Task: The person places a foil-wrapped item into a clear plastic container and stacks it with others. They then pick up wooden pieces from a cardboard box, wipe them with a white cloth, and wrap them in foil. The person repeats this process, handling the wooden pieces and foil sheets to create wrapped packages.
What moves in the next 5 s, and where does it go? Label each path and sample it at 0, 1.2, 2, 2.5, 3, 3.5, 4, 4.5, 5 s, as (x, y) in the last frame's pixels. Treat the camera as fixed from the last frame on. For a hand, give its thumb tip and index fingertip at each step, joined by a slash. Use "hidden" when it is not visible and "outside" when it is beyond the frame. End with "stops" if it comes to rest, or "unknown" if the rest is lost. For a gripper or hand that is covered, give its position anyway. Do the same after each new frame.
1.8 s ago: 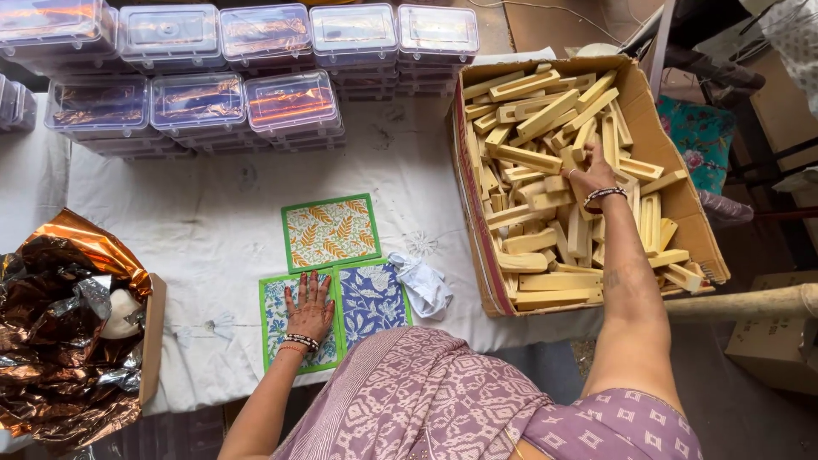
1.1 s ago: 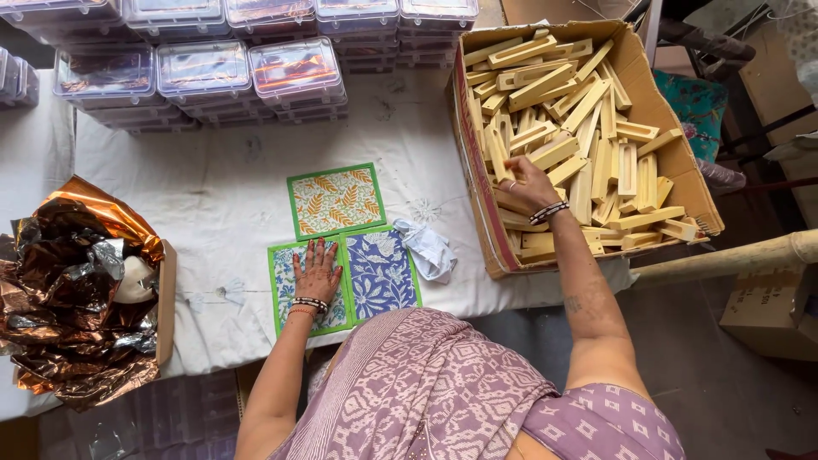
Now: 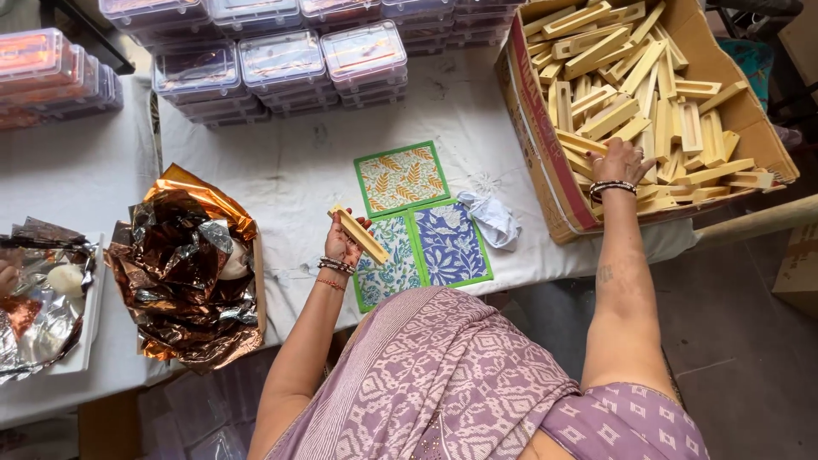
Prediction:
white cloth: (492, 218) (401, 211) (377, 225) (397, 197) (423, 152) (400, 186) (414, 217) (419, 212) (382, 203)
slotted wooden piece: (359, 235) (385, 232) (388, 262) (389, 231) (398, 210) (395, 229) (336, 222) (351, 227) (351, 227)
slotted wooden piece: (583, 144) hidden hidden hidden (372, 236) (372, 236) (372, 236) (361, 251) (377, 193)
left hand: (333, 213)/(350, 211) (360, 206)/(387, 197) (398, 212)/(411, 218) (394, 207)/(408, 210) (391, 206)/(405, 215) (394, 215)/(405, 222) (340, 226)/(334, 222) (398, 239)/(388, 228) (369, 197)/(397, 191)
right hand: (588, 158)/(609, 149) (399, 229)/(400, 213) (381, 226)/(382, 215) (399, 204)/(407, 199) (436, 137)/(431, 145) (401, 182)/(403, 180) (426, 229)/(414, 208) (413, 220)/(410, 209) (374, 223)/(376, 202)

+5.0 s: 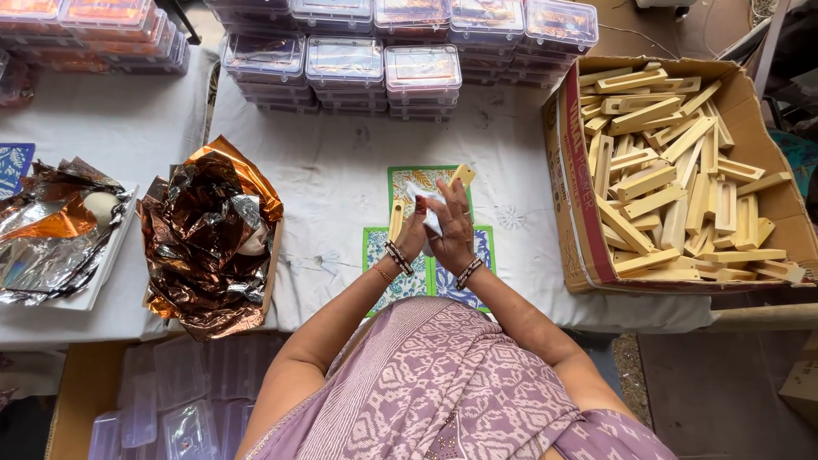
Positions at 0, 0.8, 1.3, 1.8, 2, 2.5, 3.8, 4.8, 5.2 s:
white cloth: (427, 208) (462, 167) (442, 223) (495, 189) (469, 199) (492, 192) (442, 218) (486, 223) (463, 248)
slotted wooden piece: (454, 187) (452, 230) (434, 171) (463, 221) (449, 226) (459, 212) (433, 231) (467, 208) (461, 204)
left hand: (416, 200)/(441, 201) (442, 205)/(450, 219) (432, 197)/(430, 182) (452, 236)/(456, 221) (437, 206)/(450, 228) (438, 213)/(445, 223) (443, 222)/(448, 231) (444, 218)/(446, 213) (432, 229)/(434, 186)
right hand: (420, 223)/(426, 204) (457, 181)/(456, 165) (437, 221)/(438, 199) (490, 189)/(493, 182) (457, 210)/(476, 195) (501, 174)/(486, 177) (442, 216)/(447, 209) (497, 203)/(484, 210) (458, 230)/(457, 212)

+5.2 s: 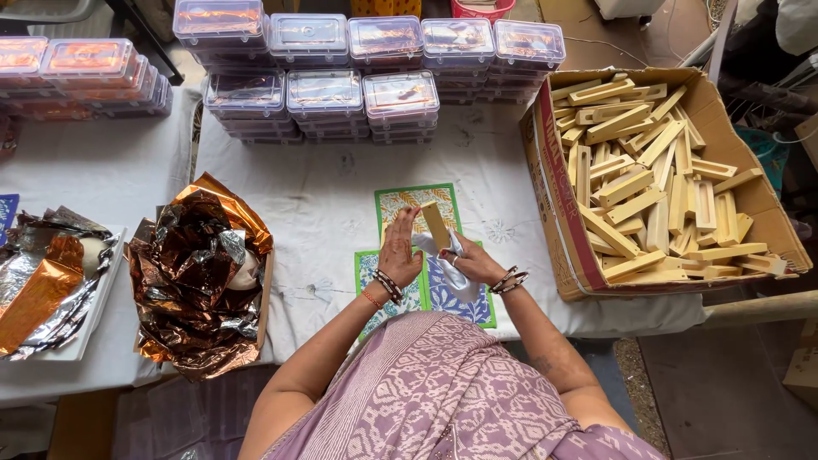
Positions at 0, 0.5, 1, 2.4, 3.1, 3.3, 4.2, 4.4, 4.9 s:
white cloth: (450, 266) (484, 245) (465, 240) (444, 242) (461, 245) (450, 264) (494, 234) (423, 255) (503, 234)
slotted wooden piece: (436, 227) (444, 253) (448, 250) (452, 207) (445, 219) (450, 214) (427, 233) (461, 225) (432, 243)
left hand: (418, 250)/(416, 208) (435, 275)/(428, 256) (443, 247)/(441, 254) (428, 218)/(442, 219) (443, 234)/(441, 213) (446, 259)/(444, 220) (423, 267)/(414, 238) (434, 271)/(440, 266) (435, 269)/(423, 254)
right hand: (444, 249)/(441, 231) (473, 238)/(473, 235) (456, 230)/(460, 224) (449, 226)/(449, 224) (470, 209)/(457, 200) (436, 238)/(439, 218) (485, 220)/(496, 215) (425, 253)/(434, 237) (498, 228)/(517, 226)

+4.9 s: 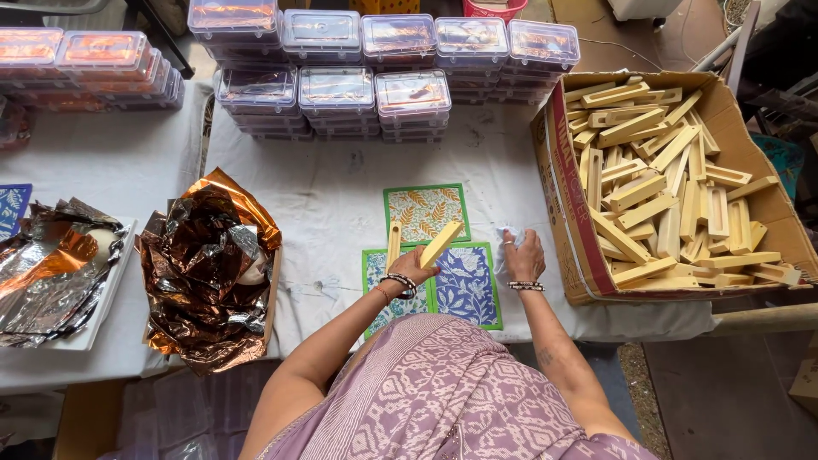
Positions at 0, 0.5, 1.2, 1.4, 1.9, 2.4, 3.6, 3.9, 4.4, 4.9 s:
white cloth: (510, 238) (478, 235) (414, 228) (458, 225) (445, 223) (443, 219) (435, 222) (490, 207) (450, 250) (450, 258)
slotted wooden piece: (394, 244) (386, 239) (454, 218) (448, 248) (466, 213) (462, 202) (458, 211) (460, 236) (451, 213) (443, 237)
left hand: (441, 271)/(429, 255) (397, 269)/(393, 243) (431, 230)/(443, 232) (445, 240)/(452, 242) (443, 226)/(446, 228) (439, 222)/(441, 226) (423, 224)/(440, 240) (456, 243)/(457, 249) (440, 237)/(425, 206) (439, 240)/(426, 241)
right hand: (505, 231)/(525, 231) (485, 273)/(492, 255) (427, 248)/(419, 234) (472, 207)/(467, 212) (460, 226)/(459, 216) (462, 213)/(452, 209) (428, 252)/(437, 226) (501, 197)/(496, 191) (453, 233)/(451, 222) (442, 272)/(447, 249)

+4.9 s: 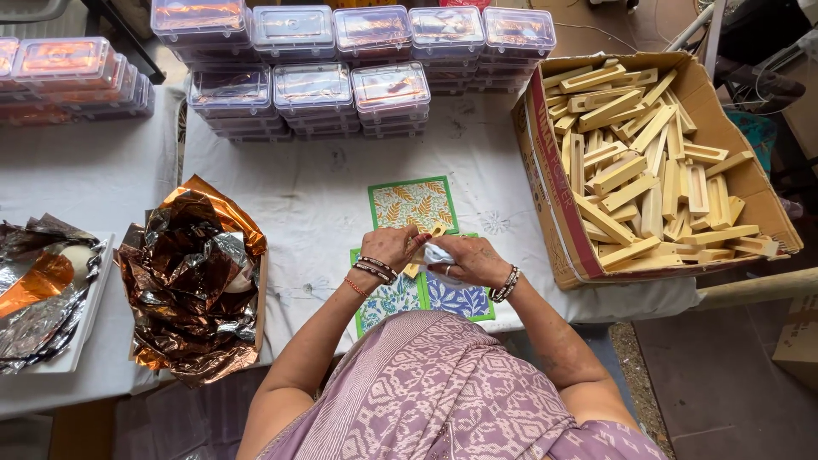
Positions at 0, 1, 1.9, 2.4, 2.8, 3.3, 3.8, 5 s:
white cloth: (438, 256) (472, 236) (493, 246) stops
slotted wooden piece: (431, 234) (391, 236) (410, 211) (423, 208) (413, 232) (406, 253) (403, 259) (408, 225)
slotted wooden piece: (412, 270) (412, 270) (432, 219) (428, 217) (420, 233) (406, 257) (403, 265) (404, 232)
left hand: (428, 237)/(414, 239) (381, 257)/(374, 244) (406, 240)/(405, 226) (419, 239)/(415, 215) (422, 242)/(402, 212) (406, 264)/(394, 247) (395, 271)/(387, 254) (389, 219)/(387, 207)
right hand: (433, 269)/(436, 245) (478, 256)/(466, 242) (440, 207)/(438, 198) (423, 213)/(428, 194) (422, 253)/(423, 235) (412, 265)/(412, 236) (425, 273)/(416, 250) (425, 249)/(425, 227)

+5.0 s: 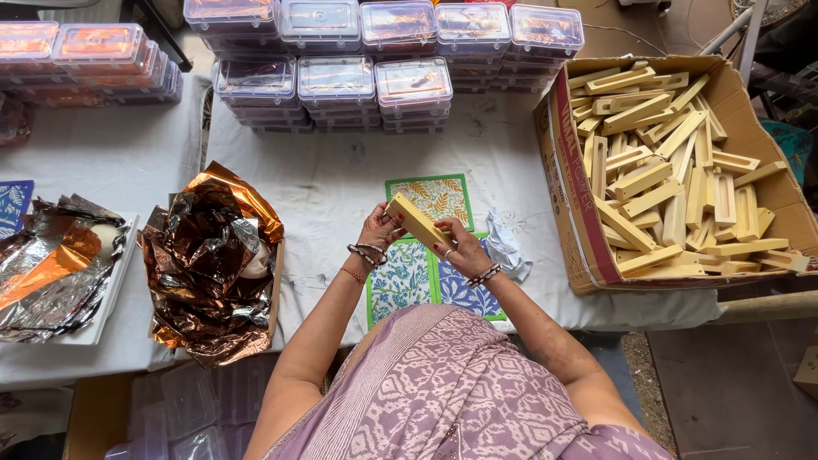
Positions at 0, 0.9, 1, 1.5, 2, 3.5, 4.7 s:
slotted wooden piece: (419, 221) (420, 257) stops
slotted wooden piece: (415, 227) (419, 263) (421, 260) (424, 260) (424, 267) stops
left hand: (401, 215)/(399, 202) (400, 265)/(409, 248) (405, 263)/(410, 244) (410, 265)/(411, 245) (393, 266)/(385, 240) (224, 246)/(221, 247) (239, 264)/(220, 249)
right hand: (435, 245)/(436, 224) (448, 270)/(433, 248) (449, 265)/(436, 245) (451, 265)/(440, 244) (459, 243)/(478, 211) (763, 201)/(789, 206) (426, 279)/(422, 251)

